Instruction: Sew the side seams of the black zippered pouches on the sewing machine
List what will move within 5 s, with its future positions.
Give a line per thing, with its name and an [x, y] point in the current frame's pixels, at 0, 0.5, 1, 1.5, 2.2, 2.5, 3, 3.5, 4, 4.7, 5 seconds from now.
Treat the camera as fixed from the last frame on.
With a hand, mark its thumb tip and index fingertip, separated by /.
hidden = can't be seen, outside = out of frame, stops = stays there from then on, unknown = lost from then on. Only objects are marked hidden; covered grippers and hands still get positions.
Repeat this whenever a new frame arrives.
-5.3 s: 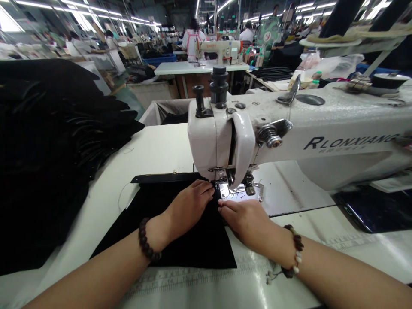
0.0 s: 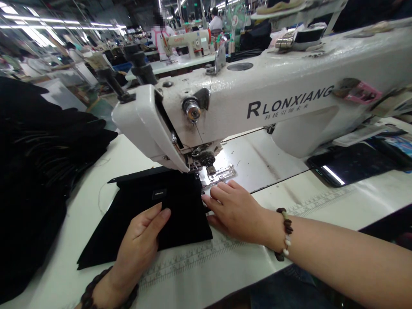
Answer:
black zippered pouch: [153, 218] [153, 215] [152, 214] [147, 215] [145, 216] [147, 216] [146, 218] [145, 217] [146, 213] [146, 182] [145, 175]
right hand: [206, 217]/[204, 200] [207, 218]/[207, 206] [209, 219]/[208, 208] [224, 244]/[225, 242] [226, 261]/[230, 261] [225, 264]/[232, 263] [222, 266]/[236, 262] [220, 245]/[216, 240] [226, 254]/[211, 241] [213, 208]/[202, 201] [207, 208]/[203, 201]

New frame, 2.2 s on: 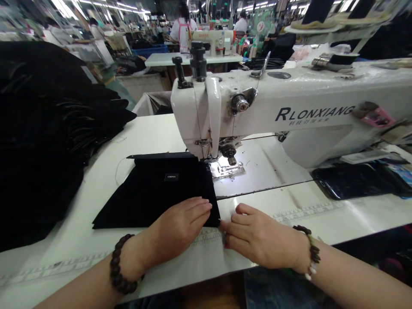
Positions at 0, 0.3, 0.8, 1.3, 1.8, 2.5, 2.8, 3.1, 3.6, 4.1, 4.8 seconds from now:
black zippered pouch: [162, 192] [163, 193] [162, 194] [162, 193] [162, 190] [163, 164] [163, 157] [163, 153] [161, 152] [160, 153] [179, 238]
left hand: [203, 220]/[213, 215] [204, 221]/[214, 214] [207, 226]/[215, 221] [207, 227]/[215, 223] [202, 229]/[212, 225] [199, 191]/[208, 188] [200, 177]/[206, 177] [199, 171]/[204, 174] [200, 168]/[205, 172] [197, 168]/[203, 167] [205, 194]/[211, 185]
right hand: [230, 243]/[232, 245] [229, 245]/[233, 246] [227, 245]/[237, 246] [226, 229]/[221, 225] [229, 239]/[216, 226] [220, 198]/[210, 191] [215, 197]/[211, 190] [215, 197]/[211, 190] [215, 197]/[211, 192] [214, 196]/[214, 194] [220, 195]/[218, 192]

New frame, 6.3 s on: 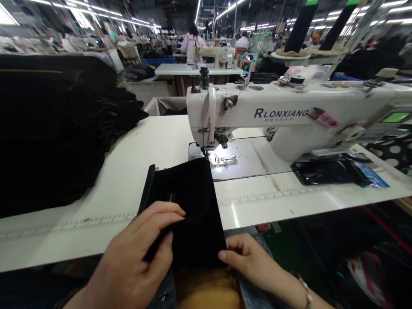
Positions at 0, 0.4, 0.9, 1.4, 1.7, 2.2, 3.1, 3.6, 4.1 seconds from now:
black zippered pouch: [182, 213] [182, 217] [183, 215] [183, 214] [182, 214] [180, 214] [179, 185] [180, 164] [180, 152]
left hand: [165, 233]/[180, 221] [202, 257]/[223, 252] [211, 263]/[228, 258] [213, 267]/[227, 262] [213, 272]/[226, 262] [206, 277]/[223, 269] [206, 220]/[212, 224] [201, 189]/[207, 195] [200, 173]/[204, 175]
right hand: [217, 255]/[227, 267] [220, 267]/[227, 278] [221, 278]/[230, 284] [232, 273]/[236, 281] [224, 264]/[231, 281] [232, 280]/[231, 264] [220, 223]/[217, 228] [214, 198]/[215, 204] [214, 179]/[210, 178]

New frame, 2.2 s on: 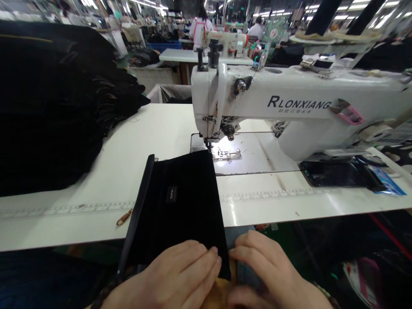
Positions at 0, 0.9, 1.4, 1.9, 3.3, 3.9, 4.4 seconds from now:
black zippered pouch: [178, 208] [178, 176] [181, 155] [181, 142] [179, 128] [169, 135] [185, 195]
left hand: [203, 281]/[222, 271] [205, 217]/[211, 221] [202, 183]/[208, 189] [201, 165]/[206, 168] [202, 149]/[206, 152] [177, 151]/[174, 151] [205, 184]/[210, 165]
right hand: [231, 284]/[231, 265] [221, 220]/[217, 225] [215, 193]/[216, 199] [216, 173]/[211, 171] [217, 169]/[212, 167] [218, 167]/[218, 171] [217, 171]/[217, 172]

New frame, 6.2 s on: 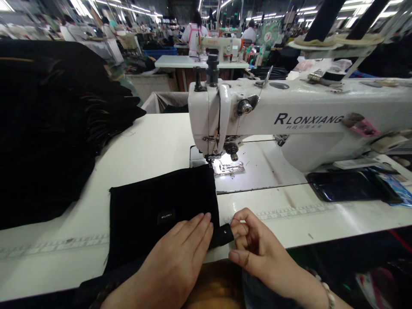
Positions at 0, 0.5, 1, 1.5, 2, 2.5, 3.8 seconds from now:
black zippered pouch: [165, 220] [164, 218] [166, 216] [169, 197] [170, 175] [169, 162] [169, 163]
left hand: [198, 247]/[213, 230] [198, 249]/[213, 231] [211, 242]/[217, 224] [202, 212]/[214, 199] [199, 184]/[210, 179] [202, 169]/[208, 168] [197, 175]/[208, 171]
right hand: [230, 255]/[234, 233] [229, 240]/[213, 230] [230, 237]/[214, 231] [221, 214]/[219, 218] [216, 184]/[217, 190] [220, 176]/[222, 179] [215, 180]/[214, 173]

